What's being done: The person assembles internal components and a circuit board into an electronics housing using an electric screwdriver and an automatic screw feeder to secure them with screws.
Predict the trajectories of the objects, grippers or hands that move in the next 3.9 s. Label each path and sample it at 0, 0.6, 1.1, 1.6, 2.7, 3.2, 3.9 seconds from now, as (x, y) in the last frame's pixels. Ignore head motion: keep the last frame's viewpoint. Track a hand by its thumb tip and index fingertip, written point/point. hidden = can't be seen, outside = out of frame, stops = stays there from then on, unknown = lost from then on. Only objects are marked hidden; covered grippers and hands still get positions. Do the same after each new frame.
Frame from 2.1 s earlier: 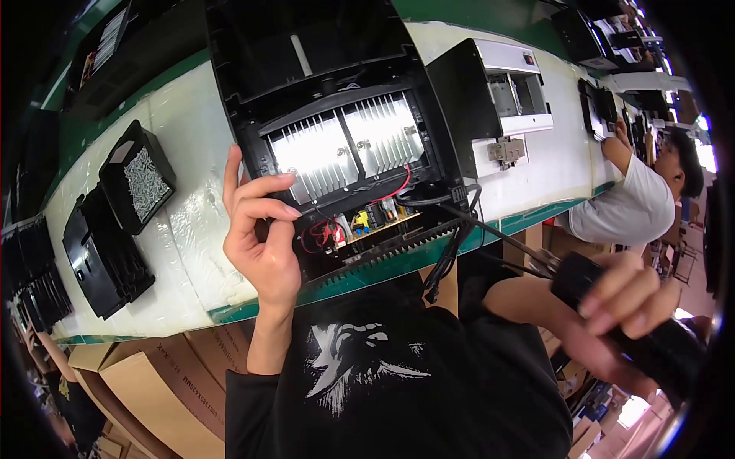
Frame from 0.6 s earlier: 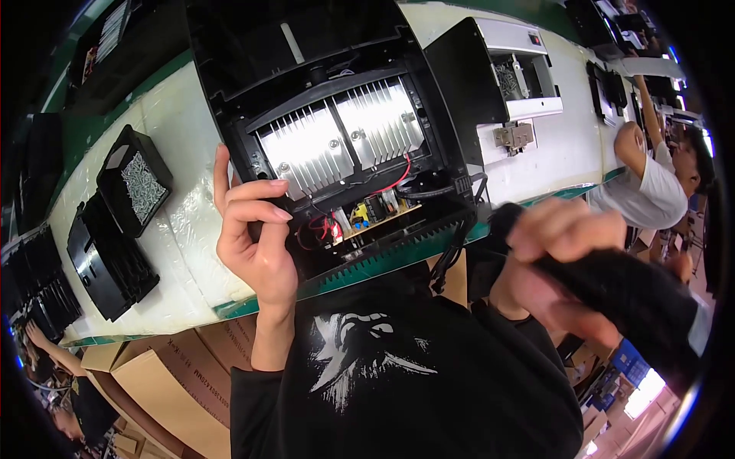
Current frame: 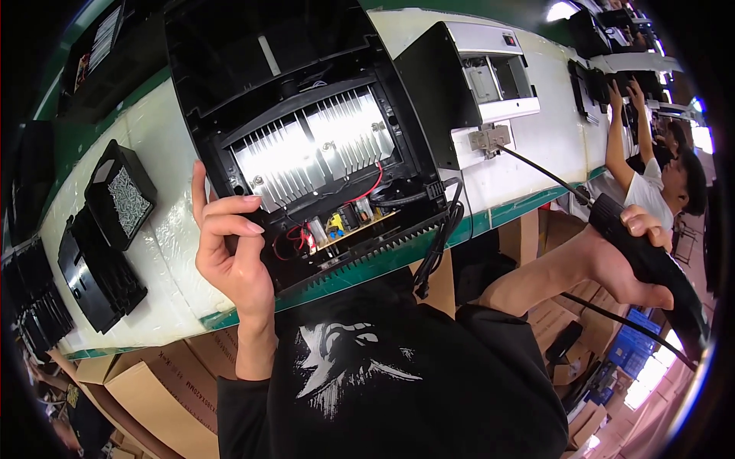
black electronics housing with heat sinks and power cord: (296, 112) (294, 107) (294, 117) (285, 120) (271, 129) (259, 130) (254, 120)
black electric screwdriver: (637, 247) (626, 225) (620, 97) (664, 342) (366, 408) (352, 398) (323, 394)
left hand: (251, 218)/(253, 234) (248, 219)/(251, 237) (258, 216)/(266, 225) (265, 212)/(276, 220) (263, 220)/(279, 224) (276, 219)/(250, 219) (270, 214)/(261, 216)
right hand: (659, 320)/(653, 236) (654, 294)/(641, 207) (651, 89)/(617, 70) unknown

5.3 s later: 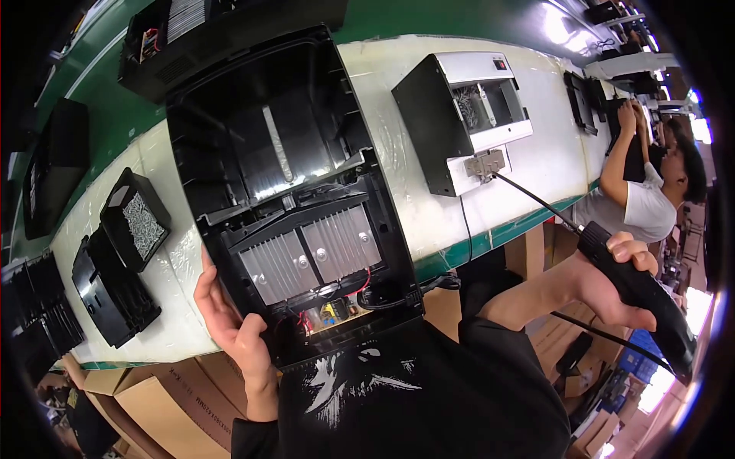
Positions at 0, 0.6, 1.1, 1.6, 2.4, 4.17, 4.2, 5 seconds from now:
black electronics housing with heat sinks and power cord: (293, 195) (293, 192) (297, 211) (293, 214) (296, 211) (298, 214) (298, 214) (276, 219)
black electric screwdriver: (626, 281) (622, 165) (644, 202) (611, 191) (487, 166) (458, 187) (459, 184) (651, 289)
left hand: (258, 320)/(217, 262) (255, 322)/(213, 265) (262, 328)/(227, 282) (262, 328)/(228, 287) (262, 332)/(228, 291) (262, 332)/(228, 297) (262, 332)/(228, 297) (183, 295)/(173, 230)
right hand: (640, 345)/(643, 260) (669, 193)/(628, 134) (698, 227)/(664, 175) unknown

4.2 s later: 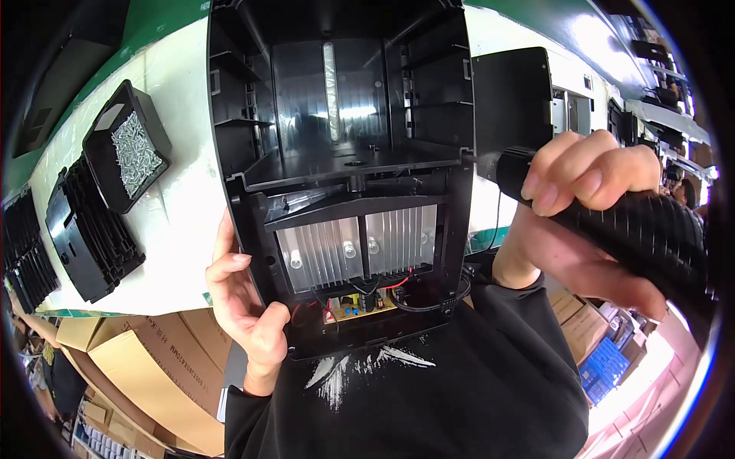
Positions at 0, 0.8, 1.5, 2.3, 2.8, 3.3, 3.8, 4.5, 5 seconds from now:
black electronics housing with heat sinks and power cord: (347, 166) (324, 175) (381, 204) (362, 242) (350, 236) (348, 237) (348, 233) (352, 229) (358, 257)
black electric screwdriver: (597, 216) (650, 331) (648, 250) (673, 245) hidden (655, 208) (601, 164) (535, 114) (687, 289)
left hand: (277, 301)/(244, 258) (183, 250)/(180, 164) (187, 212)/(241, 138) (228, 170)/(332, 105) (233, 181)/(320, 108) (234, 179)/(319, 109) (233, 181)/(318, 110) (237, 159)/(327, 106) (215, 209)/(162, 122)
right hand: (635, 357)/(606, 188) (639, 416)/(667, 376) (670, 306)/(662, 235) unknown

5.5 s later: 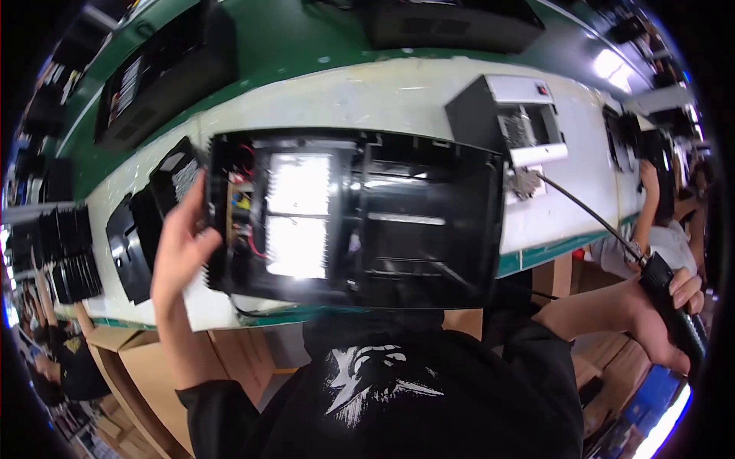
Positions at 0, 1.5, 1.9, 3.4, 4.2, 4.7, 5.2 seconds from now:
black electronics housing with heat sinks and power cord: (354, 218) (369, 157) (370, 159) (366, 157) (383, 156) (387, 145) (380, 145)
black electric screwdriver: (668, 298) (644, 226) (646, 311) (591, 280) (640, 244) (659, 212) (658, 371)
left hand: (213, 238)/(211, 169) (362, 292)/(389, 259) (373, 286)/(390, 253) (371, 285)/(391, 259) (389, 287)/(392, 263) (387, 291)/(385, 260) (390, 284)/(386, 264)
right hand: (675, 381)/(688, 318) (686, 237)/(654, 194) (673, 386)/(687, 322) (609, 371)/(617, 232) (677, 307)/(653, 222) (706, 223)/(669, 180) unknown

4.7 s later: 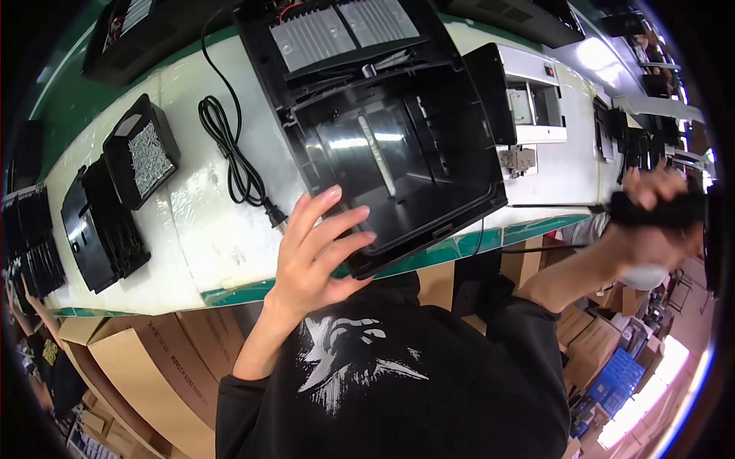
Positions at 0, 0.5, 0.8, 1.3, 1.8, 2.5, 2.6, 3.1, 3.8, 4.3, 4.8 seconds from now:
black electronics housing with heat sinks and power cord: (373, 103) (367, 102) (362, 100) (366, 97) (362, 100) (357, 106) (357, 106) (357, 106) (354, 84) (275, 109) hidden
black electric screwdriver: (652, 210) (643, 362) (583, 356) (526, 347) (491, 346) (646, 301) (643, 254) (546, 160) (558, 167) stops
left hand: (366, 267)/(367, 234) (370, 260)/(368, 239) (375, 266)/(375, 237) (374, 268)/(376, 234) (380, 272)/(383, 240) (324, 284)/(324, 257) (241, 230)/(231, 195) (274, 178)/(254, 133) (315, 179)/(268, 120) (329, 234)/(334, 185) (134, 101)/(155, 73)
right hand: (700, 235)/(671, 185) (637, 434)/(639, 418) (514, 432)/(571, 395) (461, 407)/(497, 354) (386, 356)/(391, 339) (680, 340)/(695, 273) (668, 260)/(665, 223) (549, 154)/(557, 160) (498, 191)/(496, 158) (446, 340)/(437, 289) unknown

